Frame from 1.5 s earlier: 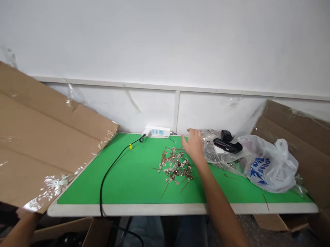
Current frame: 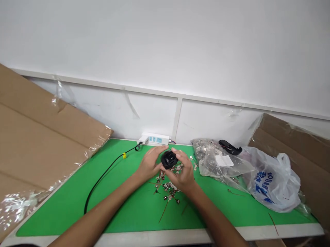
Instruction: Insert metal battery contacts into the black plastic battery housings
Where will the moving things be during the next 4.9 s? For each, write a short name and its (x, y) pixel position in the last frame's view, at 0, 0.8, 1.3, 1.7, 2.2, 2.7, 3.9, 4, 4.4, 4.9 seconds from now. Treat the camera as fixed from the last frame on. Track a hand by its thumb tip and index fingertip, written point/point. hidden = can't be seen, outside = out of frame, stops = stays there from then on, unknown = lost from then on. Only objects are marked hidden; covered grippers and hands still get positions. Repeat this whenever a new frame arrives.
black plastic battery housing: (169, 159) (157, 152) (159, 153) (153, 147) (153, 153) (164, 167) (165, 169) (165, 169) (165, 170) (163, 167)
metal battery contact with red wire: hidden hidden hidden (168, 166) (175, 154) (174, 155) (168, 158) (168, 158) (168, 159) (165, 162)
left hand: (167, 162)/(169, 149) (160, 155)/(162, 147) (158, 156)/(165, 149) (156, 150)/(157, 142) (155, 148)/(154, 145) (166, 162)/(168, 161) stops
right hand: (164, 169)/(176, 157) (172, 162)/(171, 157) (168, 173)/(167, 174) (169, 167)/(168, 168) (176, 155)/(176, 150) (175, 153)/(177, 151) (170, 158)/(170, 155) (169, 158)/(170, 155) (168, 159)/(170, 156) (166, 163)/(165, 161)

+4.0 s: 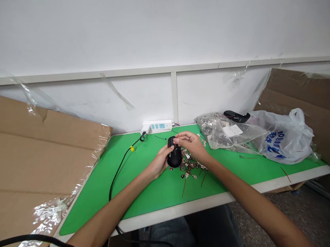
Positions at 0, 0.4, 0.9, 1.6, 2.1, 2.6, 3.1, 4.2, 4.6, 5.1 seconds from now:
black plastic battery housing: (174, 153) (175, 153) (173, 151) (171, 150) (172, 151) (172, 149) (166, 145) (169, 151) (170, 154) (170, 155)
metal battery contact with red wire: (175, 141) (174, 143) (172, 146) (174, 146) (175, 146) (175, 146) (170, 146) (174, 144) (174, 144) (174, 147)
left hand: (176, 147)/(178, 144) (177, 147)/(178, 144) (175, 147)/(176, 143) (173, 146)/(175, 144) (174, 147)/(175, 144) (174, 145)/(173, 140) (169, 146)/(167, 142) (176, 155)/(170, 142) (175, 156)/(170, 144) (174, 158)/(169, 145)
right hand: (176, 141)/(176, 137) (175, 142)/(175, 139) (174, 146)/(172, 144) (176, 147)/(175, 148) (177, 148)/(176, 148) (177, 148)/(175, 147) (172, 149)/(171, 150) (177, 145)/(175, 146) (178, 146)/(174, 147) (177, 149)/(174, 150)

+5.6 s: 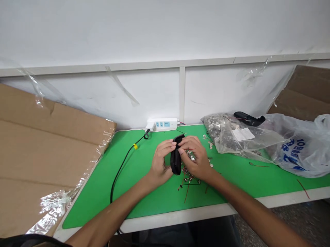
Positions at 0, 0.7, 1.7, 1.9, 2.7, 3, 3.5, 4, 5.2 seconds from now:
metal battery contact with red wire: (178, 148) (179, 148) (175, 152) (176, 160) (178, 162) (178, 161) (179, 162) (179, 161) (178, 155)
left hand: (179, 162)/(174, 149) (178, 159)/(178, 148) (175, 152)/(175, 140) (176, 159)/(178, 144) (180, 159)/(182, 150) (180, 159)/(182, 148) (182, 160)/(181, 149) (182, 159)/(181, 149) (181, 154)/(180, 147)
right hand: (181, 150)/(179, 153) (179, 149)/(181, 152) (186, 144)/(181, 136) (179, 158)/(176, 139) (179, 161)/(178, 146) (180, 161)/(178, 147) (179, 161)/(177, 146) (179, 160)/(178, 146) (180, 154)/(179, 148)

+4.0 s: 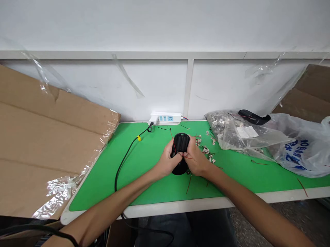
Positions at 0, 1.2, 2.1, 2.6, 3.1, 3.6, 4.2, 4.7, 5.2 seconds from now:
black plastic battery housing: (180, 153) (179, 148) (182, 146) (180, 147) (178, 147) (177, 148) (170, 136) (176, 141) (177, 141)
metal battery contact with red wire: (183, 154) (181, 149) (183, 143) (183, 143) (180, 144) (179, 146) (172, 134) hidden hidden
left hand: (186, 152)/(185, 142) (184, 148)/(184, 140) (178, 144)/(188, 141) (177, 143)/(185, 144) (175, 142)/(179, 141) (174, 144)/(177, 144) (170, 135)/(171, 127) (177, 145)/(178, 135) (183, 146)/(183, 134)
right hand: (182, 153)/(182, 140) (183, 147)/(182, 141) (184, 141)/(186, 143) (184, 143)/(186, 145) (181, 144)/(181, 146) (181, 146)/(180, 148) (190, 137)/(183, 133) (184, 138)/(177, 137) (186, 138)/(179, 137)

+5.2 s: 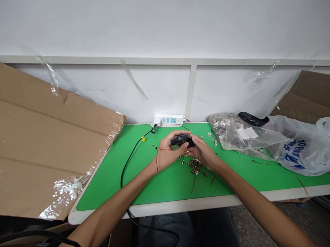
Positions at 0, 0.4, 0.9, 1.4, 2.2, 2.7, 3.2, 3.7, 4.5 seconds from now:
black plastic battery housing: (183, 141) (188, 155) (222, 126) (203, 131) (172, 128) (177, 129) (182, 130) stops
left hand: (188, 145)/(189, 134) (187, 158)/(196, 144) (193, 151)/(196, 142) (190, 146)/(203, 147) (179, 135)/(176, 135) (182, 137)/(180, 136) (189, 143)/(183, 136) (192, 146)/(186, 137) (192, 147)/(185, 137)
right hand: (191, 137)/(184, 137) (192, 141)/(183, 141) (230, 122)/(213, 122) (216, 126)/(208, 123) (209, 160)/(207, 156) (204, 154)/(202, 155) (194, 141)/(194, 142) (192, 143)/(192, 144) (192, 145)/(190, 147)

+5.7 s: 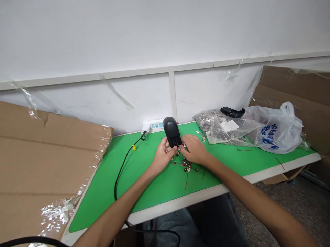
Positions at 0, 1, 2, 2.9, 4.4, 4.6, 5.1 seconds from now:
black plastic battery housing: (172, 132) (173, 132) (153, 131) (175, 172) stops
left hand: (180, 147)/(175, 138) (176, 145)/(174, 136) (137, 128)/(137, 123) (178, 145)/(177, 142) (179, 147)/(178, 148) stops
right hand: (181, 146)/(182, 147) (179, 144)/(179, 146) (190, 131)/(189, 135) (176, 150)/(181, 156) (179, 148)/(183, 155) stops

